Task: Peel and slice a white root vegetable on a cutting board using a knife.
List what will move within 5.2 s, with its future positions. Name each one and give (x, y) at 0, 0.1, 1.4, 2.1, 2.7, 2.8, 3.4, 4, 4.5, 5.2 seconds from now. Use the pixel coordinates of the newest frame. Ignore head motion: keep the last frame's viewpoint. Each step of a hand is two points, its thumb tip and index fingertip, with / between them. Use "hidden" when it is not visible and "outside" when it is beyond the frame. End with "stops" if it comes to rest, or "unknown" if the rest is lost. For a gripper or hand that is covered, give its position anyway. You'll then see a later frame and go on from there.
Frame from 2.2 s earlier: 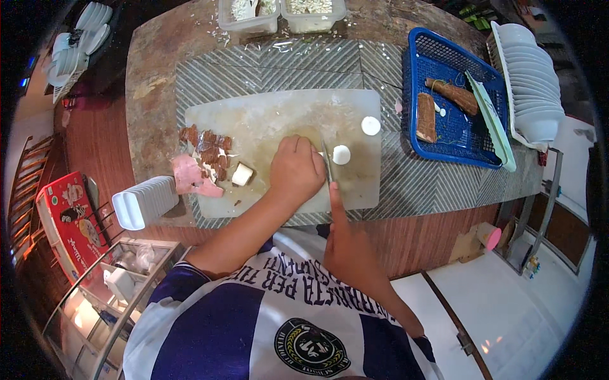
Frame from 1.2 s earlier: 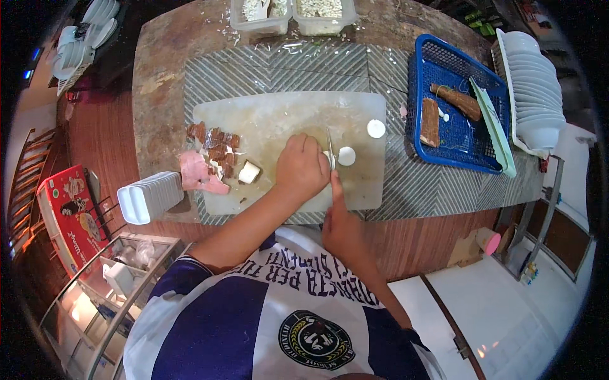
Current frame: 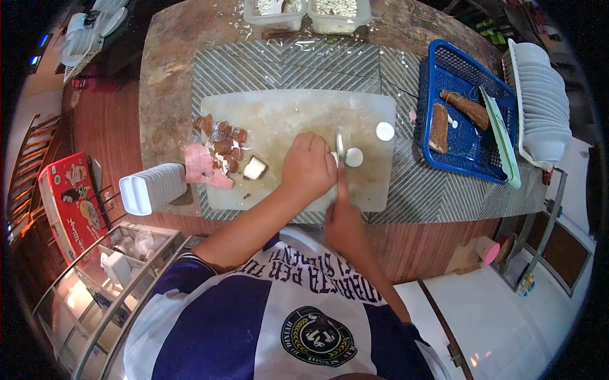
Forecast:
kitchen knife: (339, 152) (336, 147) (337, 167) (337, 162) stops
round white root slice: (341, 145) (343, 118) (354, 71) stops
right hand: (332, 213)/(344, 170) (333, 209)/(344, 165) (340, 213)/(345, 178) (337, 225)/(350, 182) (331, 227)/(349, 181) (333, 228)/(348, 182) (328, 234)/(348, 182) stops

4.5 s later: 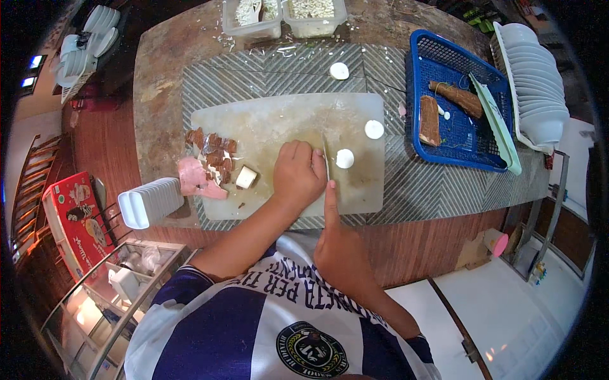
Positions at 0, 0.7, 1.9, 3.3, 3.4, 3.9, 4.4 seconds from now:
right hand: (322, 237)/(339, 186) (324, 236)/(340, 185) (326, 231)/(337, 180) (326, 221)/(333, 181) (329, 215)/(336, 175) (336, 213)/(339, 180) (330, 225)/(336, 189)

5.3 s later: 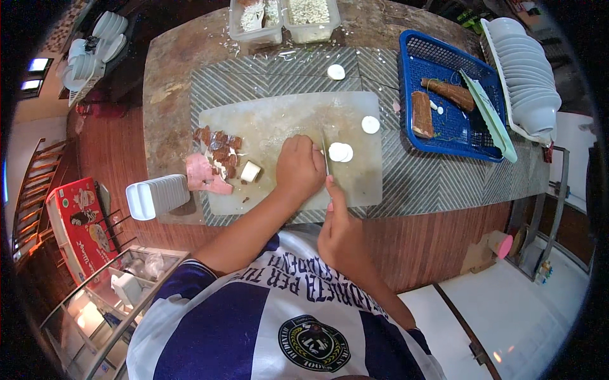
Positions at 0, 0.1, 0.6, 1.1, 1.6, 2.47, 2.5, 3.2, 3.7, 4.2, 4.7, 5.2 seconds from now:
right hand: (328, 216)/(336, 176) (328, 216)/(335, 176) (328, 207)/(334, 177) (325, 200)/(331, 170) (326, 215)/(332, 180) (328, 211)/(333, 175) (329, 212)/(333, 176) (342, 194)/(345, 167) (334, 210)/(334, 171) (325, 224)/(336, 176) (322, 223)/(337, 174) (323, 221)/(338, 170)

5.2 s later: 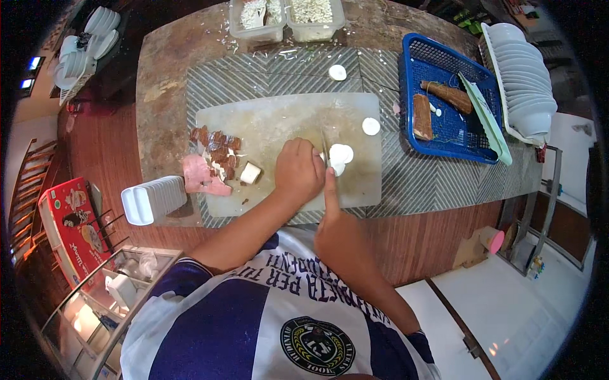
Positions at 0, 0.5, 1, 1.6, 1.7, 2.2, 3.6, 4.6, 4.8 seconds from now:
kitchen knife: (325, 152) (327, 150) (324, 150) (324, 145) (323, 145) (325, 162) (275, 136) (334, 134) (356, 129)
peeled white root piece: (322, 157) (323, 158) (322, 157) (321, 157) (321, 157) (321, 157) (281, 160) (261, 154) (263, 168)
left hand: (314, 154)/(310, 154) (316, 156)/(310, 154) (314, 155)/(309, 152) (315, 155)/(311, 153) (315, 154)/(310, 152) (313, 154)/(310, 151) (282, 174)/(274, 152) (305, 173)/(299, 143) (324, 176)/(322, 150)
right hand: (324, 222)/(339, 172) (326, 217)/(337, 170) (327, 220)/(338, 169) (324, 205)/(334, 164) (325, 208)/(334, 165) (321, 219)/(331, 176) (285, 169)/(287, 149) (329, 166)/(336, 154) (346, 162)/(356, 151)

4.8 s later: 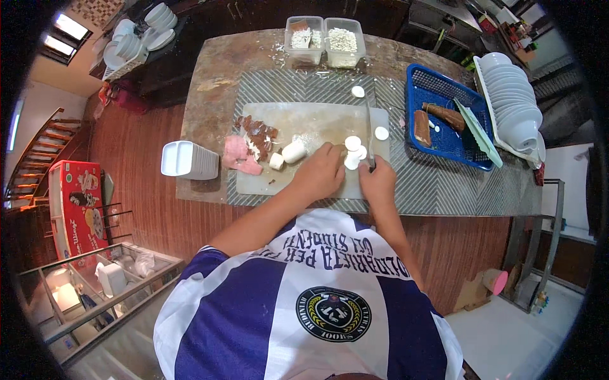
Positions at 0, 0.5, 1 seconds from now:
kitchen knife: (369, 139) (367, 130) (340, 130)
pile of round white root slices: (354, 152) (355, 151) (334, 144)
right hand: (359, 165)/(368, 159) (357, 159)/(364, 155) (340, 154)/(343, 150)

